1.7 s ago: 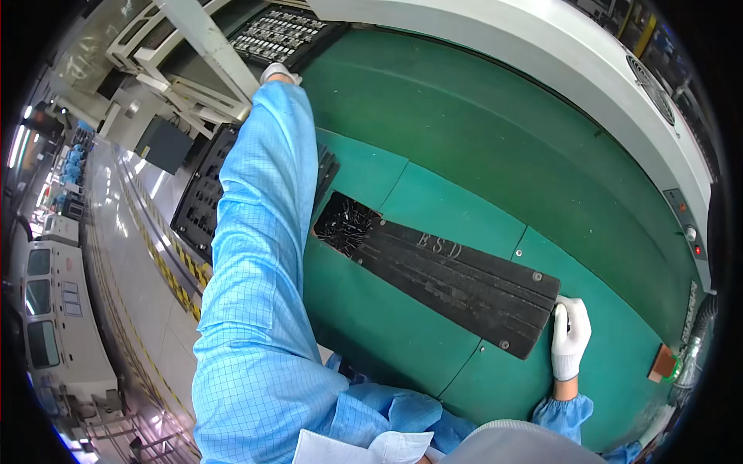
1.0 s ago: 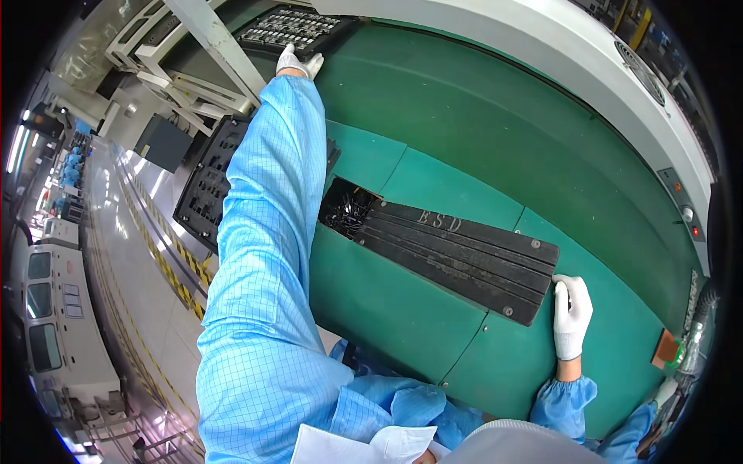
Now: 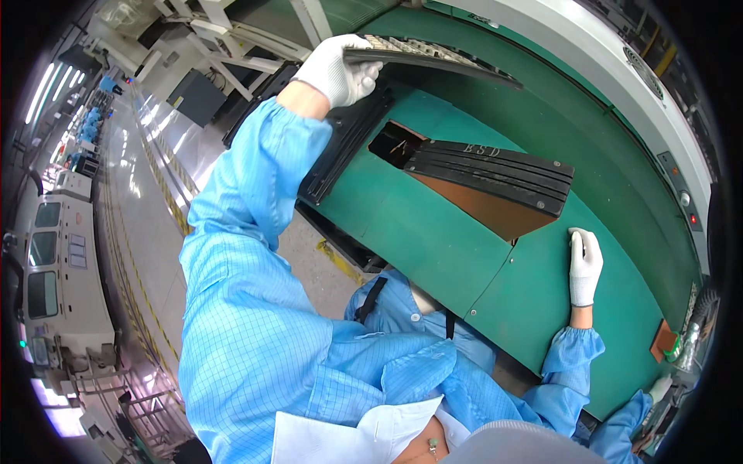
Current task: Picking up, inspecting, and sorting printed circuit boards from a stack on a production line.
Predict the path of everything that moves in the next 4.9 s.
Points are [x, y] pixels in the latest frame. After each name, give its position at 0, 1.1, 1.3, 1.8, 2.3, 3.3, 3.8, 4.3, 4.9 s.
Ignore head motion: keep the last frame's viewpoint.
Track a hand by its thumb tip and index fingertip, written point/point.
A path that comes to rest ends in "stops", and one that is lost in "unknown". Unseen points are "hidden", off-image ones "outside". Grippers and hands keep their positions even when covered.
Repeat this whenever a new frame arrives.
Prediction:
black board carrier tray: [430, 60] [291, 115] [300, 118] stops
black printed circuit board panel: [427, 50] [291, 106] [299, 111] stops
left hand: [365, 41]/[371, 53] [297, 154]/[313, 163] [298, 156]/[308, 182] [229, 160]/[280, 155] [241, 171]/[243, 159] [253, 162]/[248, 140] [214, 133]/[212, 123] [234, 124]/[221, 113] [244, 93]/[238, 87]
right hand: [577, 235]/[573, 232] [579, 231]/[577, 225] [579, 232]/[577, 226] [583, 231]/[581, 225] [627, 222]/[625, 201] [300, 182]/[295, 148] [296, 188]/[299, 162] [344, 107]/[347, 96] [336, 121]/[339, 113]

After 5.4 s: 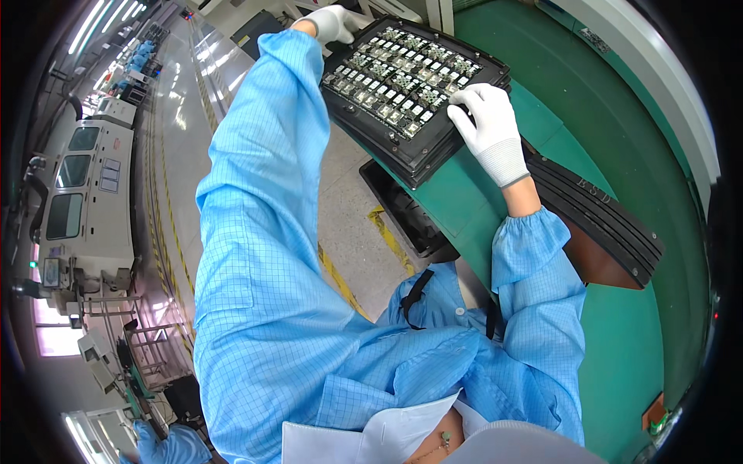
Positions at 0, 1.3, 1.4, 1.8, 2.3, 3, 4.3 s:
black printed circuit board panel: [404, 79] [404, 79] [404, 79] [404, 79] [404, 79] [414, 81] [502, 67]
left hand: [354, 38]/[358, 29] [442, 41]/[433, 30] [451, 47]/[446, 34] [484, 61]/[471, 48] [410, 73]/[411, 62] [400, 122]/[401, 113] [312, 9]/outside
right hand: [456, 111]/[461, 105] [453, 110]/[458, 103] [453, 110]/[458, 103] [453, 110]/[457, 103] [457, 110]/[456, 101] [454, 104]/[456, 89] outside

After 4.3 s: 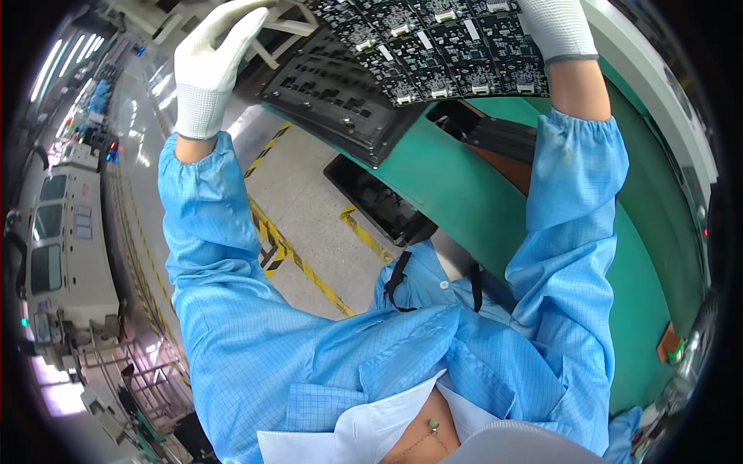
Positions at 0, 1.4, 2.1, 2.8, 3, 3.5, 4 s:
black printed circuit board panel: [435, 41] [558, 103] [569, 113] [536, 104] [520, 112] [522, 119] [404, 90]
thin circuit board edge strip: hidden hidden hidden hidden [568, 145] [565, 143] [472, 129]
left hand: [264, 14]/outside [527, 44]/[524, 32] [495, 65]/[498, 56] [431, 91]/[420, 70] [423, 90]/[418, 78] [422, 104]/[414, 88] [344, 83]/[342, 69]
right hand: outside [693, 181]/[679, 160] [670, 171]/[659, 154] [651, 166]/[643, 151] [603, 147]/[598, 132] [586, 123]/[586, 126] [485, 126]/[487, 123]

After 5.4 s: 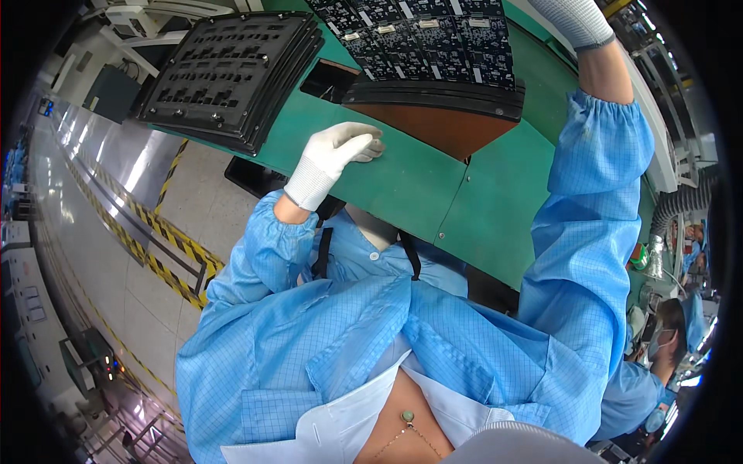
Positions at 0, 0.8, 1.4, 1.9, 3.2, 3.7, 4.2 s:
black printed circuit board panel: [424, 32] [486, 170] [608, 174] [586, 176] [594, 201] [600, 204] [606, 180]
left hand: [371, 136]/[377, 134] [336, 182]/[343, 147] [544, 141]/[556, 153] [532, 143]/[570, 136] [602, 205]/[605, 188] [615, 201]/[611, 183] [620, 178]/[621, 166]
right hand: outside [586, 235]/[612, 194] [649, 268]/[642, 261] [596, 249]/[595, 247] [612, 222]/[622, 216] [623, 218]/[633, 220] [642, 210]/[644, 220]

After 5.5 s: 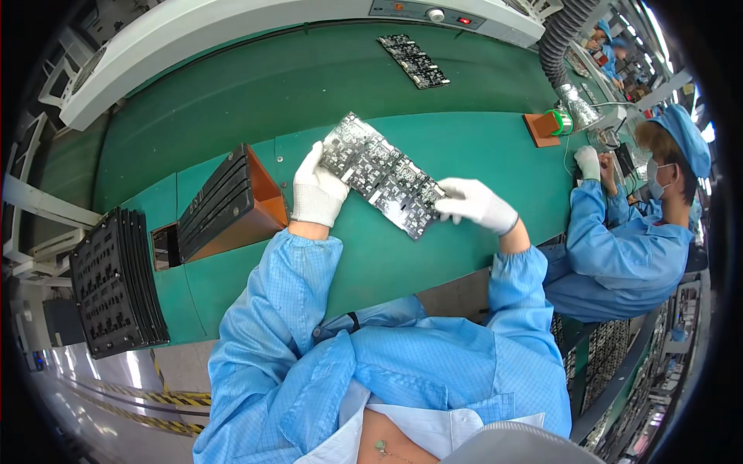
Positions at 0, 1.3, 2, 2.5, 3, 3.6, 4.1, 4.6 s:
black printed circuit board panel: [381, 175] [345, 62] stops
left hand: [319, 141]/[337, 134] [308, 143]/[337, 137] [305, 147]/[323, 139] [295, 152]/[315, 144] [291, 153]/[311, 146] [284, 160]/[307, 151] [281, 167]/[302, 157] [275, 171]/[296, 161]
right hand: [437, 203]/[428, 195] [331, 144]/[332, 140] [315, 157]/[316, 148] [308, 162]/[308, 153] [303, 164]/[303, 156] [297, 171]/[298, 162] [292, 178]/[293, 167] [287, 183]/[288, 172]

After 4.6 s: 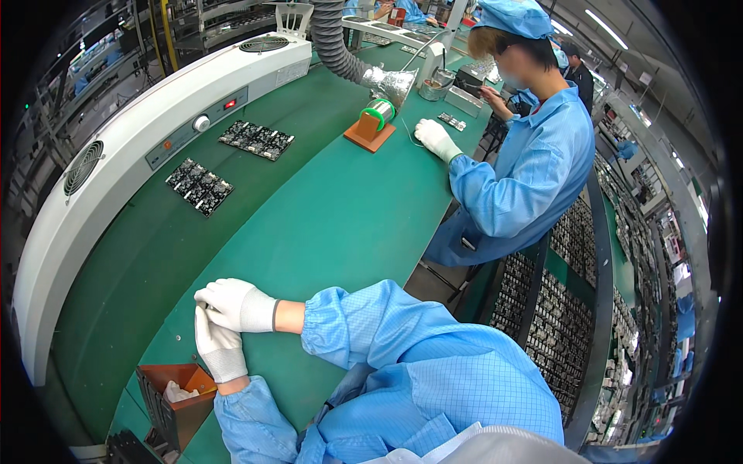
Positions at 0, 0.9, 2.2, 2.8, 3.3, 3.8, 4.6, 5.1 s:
right hand: [208, 313]/[205, 303] [205, 325]/[201, 316] [189, 329]/[190, 321] [187, 327]/[187, 320] unknown

